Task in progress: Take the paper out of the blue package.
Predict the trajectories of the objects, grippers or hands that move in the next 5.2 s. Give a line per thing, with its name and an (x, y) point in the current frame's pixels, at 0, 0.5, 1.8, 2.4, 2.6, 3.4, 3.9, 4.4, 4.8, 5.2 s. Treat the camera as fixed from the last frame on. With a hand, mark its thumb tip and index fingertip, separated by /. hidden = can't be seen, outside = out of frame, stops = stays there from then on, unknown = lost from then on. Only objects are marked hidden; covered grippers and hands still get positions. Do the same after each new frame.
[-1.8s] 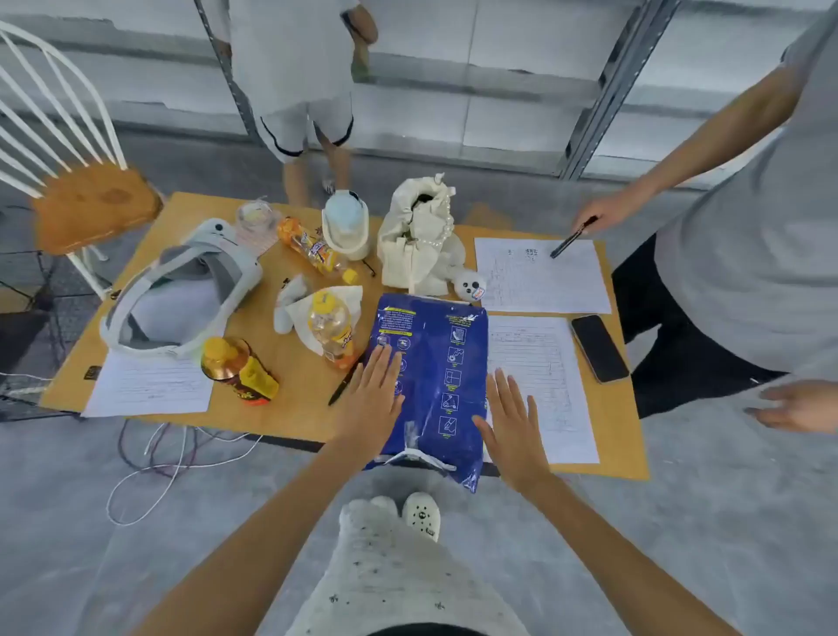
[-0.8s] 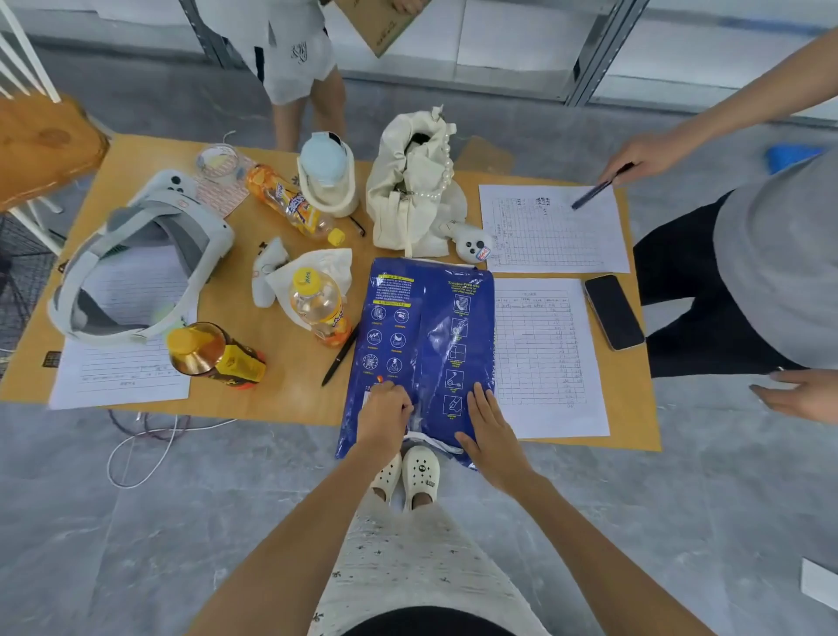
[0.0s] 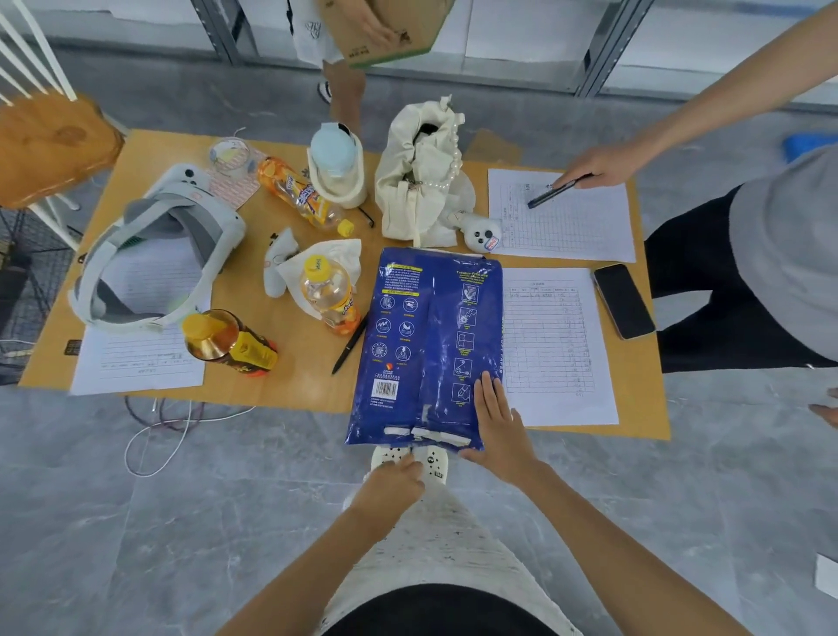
blue paper package: (431, 346) (437, 350) (434, 336) (424, 343) (426, 499) stops
stack of white paper: hidden (440, 385) (440, 385) (433, 374) (432, 371) (444, 339) (469, 261) (478, 227) (443, 211) (250, 240)
left hand: (378, 501)/(401, 491) (382, 447)/(368, 396) (371, 446)/(396, 410) (373, 436)/(387, 420) (385, 409)/(390, 415) (393, 225)/(384, 235) (391, 83)/(398, 101) (420, 153)/(380, 128) (386, 246)/(390, 237) (209, 276)/(213, 261)
right hand: (453, 455)/(474, 384) (491, 414)/(508, 396) (473, 454)/(463, 408) (479, 418)/(469, 407) (473, 407)/(469, 402) (496, 325)/(494, 312) (517, 265)/(515, 257) (531, 231)/(523, 239) (495, 211)/(489, 215) (334, 219)/(328, 214)

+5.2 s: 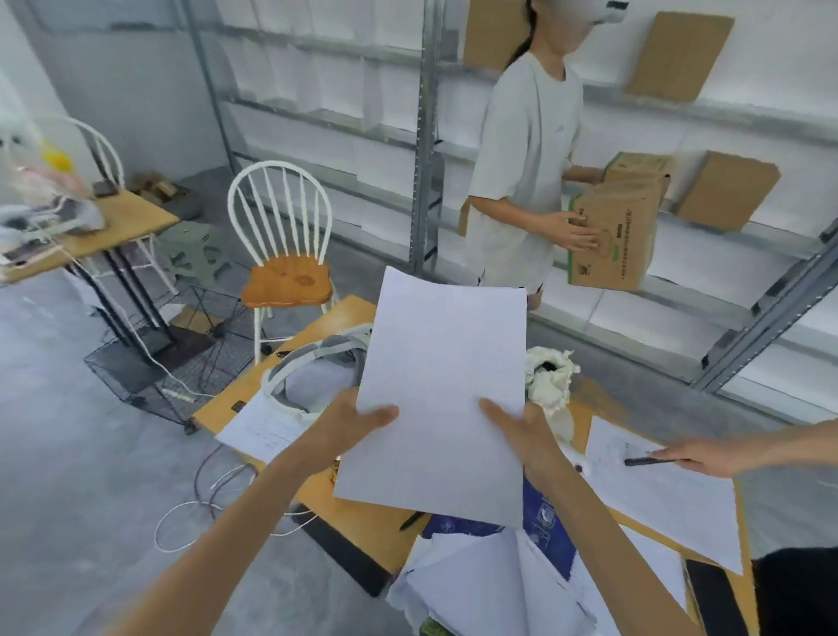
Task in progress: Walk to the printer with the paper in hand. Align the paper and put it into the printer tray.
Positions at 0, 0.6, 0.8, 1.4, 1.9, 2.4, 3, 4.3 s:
stack of white paper: (439, 393) outside outside hidden hidden hidden hidden hidden
left hand: (401, 402)/(401, 394) outside outside unknown
right hand: (481, 401)/(479, 397) (52, 393)/(34, 394) outside outside unknown

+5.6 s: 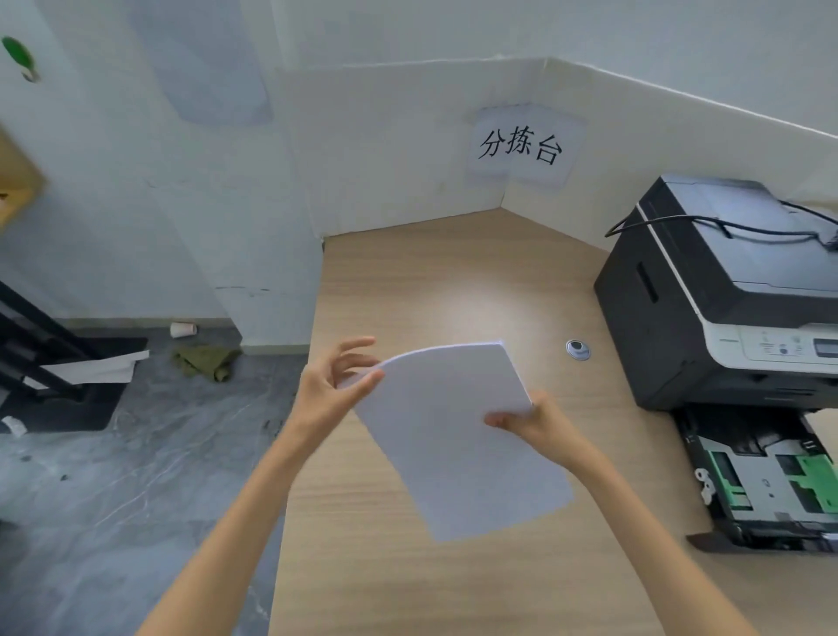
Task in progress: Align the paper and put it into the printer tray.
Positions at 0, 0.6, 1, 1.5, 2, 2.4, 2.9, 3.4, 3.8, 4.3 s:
stack of white paper: (458, 435) (445, 446) (445, 424) (436, 434) (435, 443) (436, 431) (451, 379) (489, 401) (550, 462) (799, 628)
left hand: (384, 374)/(381, 355) (372, 406)/(358, 426) (369, 422)/(370, 402) (365, 445)/(383, 436) (369, 457)/(374, 451) (369, 437)/(375, 432) (310, 329)/(367, 349) (407, 435)/(426, 414) (458, 484)/(474, 437) (658, 567)/(701, 542)
right hand: (487, 419)/(493, 425) (531, 416)/(550, 434) (519, 419)/(514, 406) (508, 423)/(498, 414) (495, 446)/(496, 445) (487, 426)/(484, 413) (535, 380)/(527, 363) (569, 448)/(563, 411) (647, 544)/(626, 485) outside

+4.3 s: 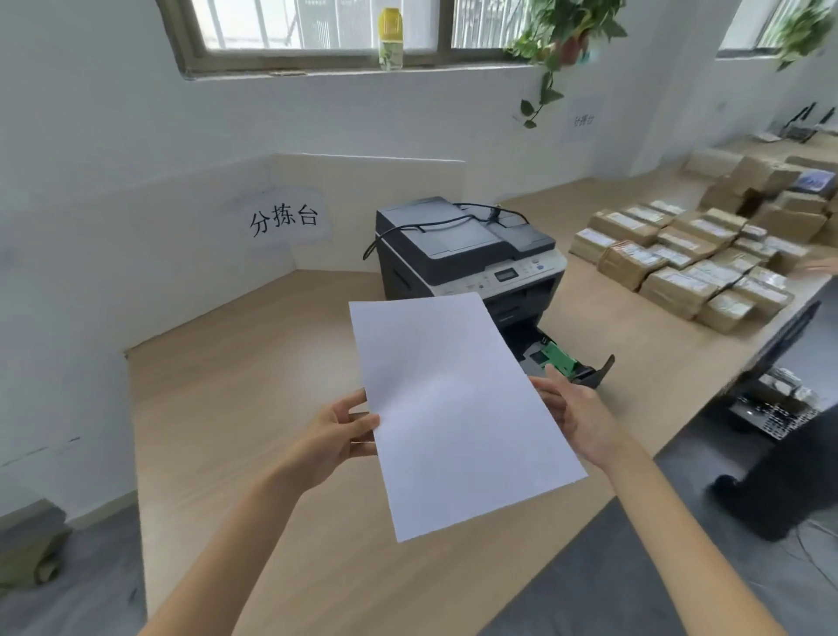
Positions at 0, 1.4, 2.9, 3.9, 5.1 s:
stack of white paper: (458, 407) (568, 373) (534, 369) (527, 369) (521, 362)
left hand: (383, 418)/(398, 391) (531, 373)/(537, 372) (504, 363)/(501, 360) (489, 364)/(499, 350) (487, 358)/(489, 355)
right hand: (542, 368)/(517, 382) (605, 347)/(609, 358) (563, 344)/(558, 349) (548, 339)/(545, 341) (556, 338)/(536, 337)

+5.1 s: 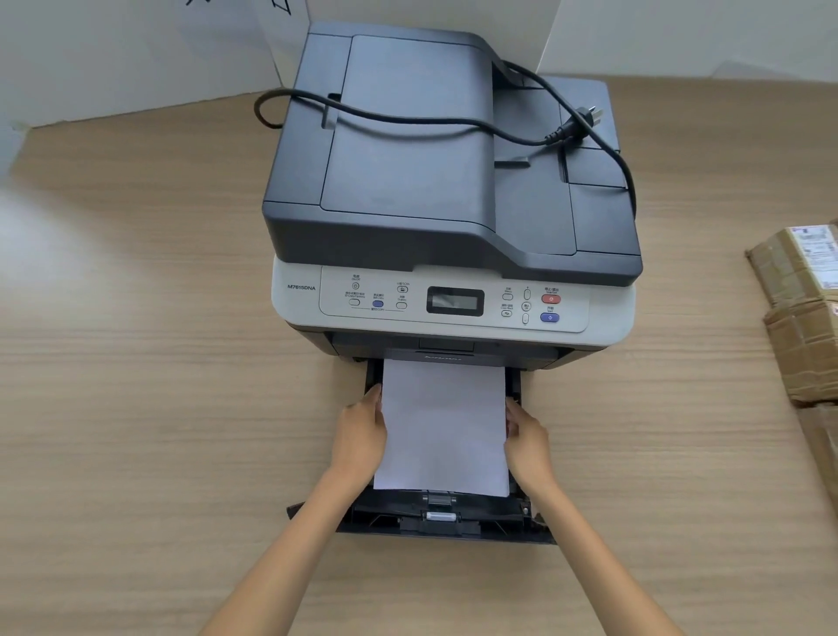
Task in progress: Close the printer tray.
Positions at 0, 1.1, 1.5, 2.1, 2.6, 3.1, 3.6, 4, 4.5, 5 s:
stack of white paper: (443, 425) (440, 424) (440, 424) (440, 424) (440, 424) (440, 390) (439, 371) hidden hidden hidden
black printer paper tray: (441, 459) (441, 459) (441, 459) (441, 459) (438, 458) (439, 414) (438, 384) (440, 376) stops
left hand: (370, 403)/(387, 394) (345, 465)/(358, 431) (350, 463)/(359, 430) (315, 468)/(332, 450) (301, 505)/(307, 508) (329, 424)/(312, 415) (339, 404)/(324, 337) (343, 385)/(332, 346) (344, 368)/(333, 355) (327, 371)/(319, 343)
right hand: (516, 434)/(493, 405) (515, 480)/(519, 456) (517, 481)/(515, 461) (540, 488)/(534, 474) (568, 521)/(559, 541) (554, 440)/(554, 440) (528, 410)/(561, 351) (528, 393)/(550, 353) (525, 380)/(546, 357) (538, 383)/(554, 361)

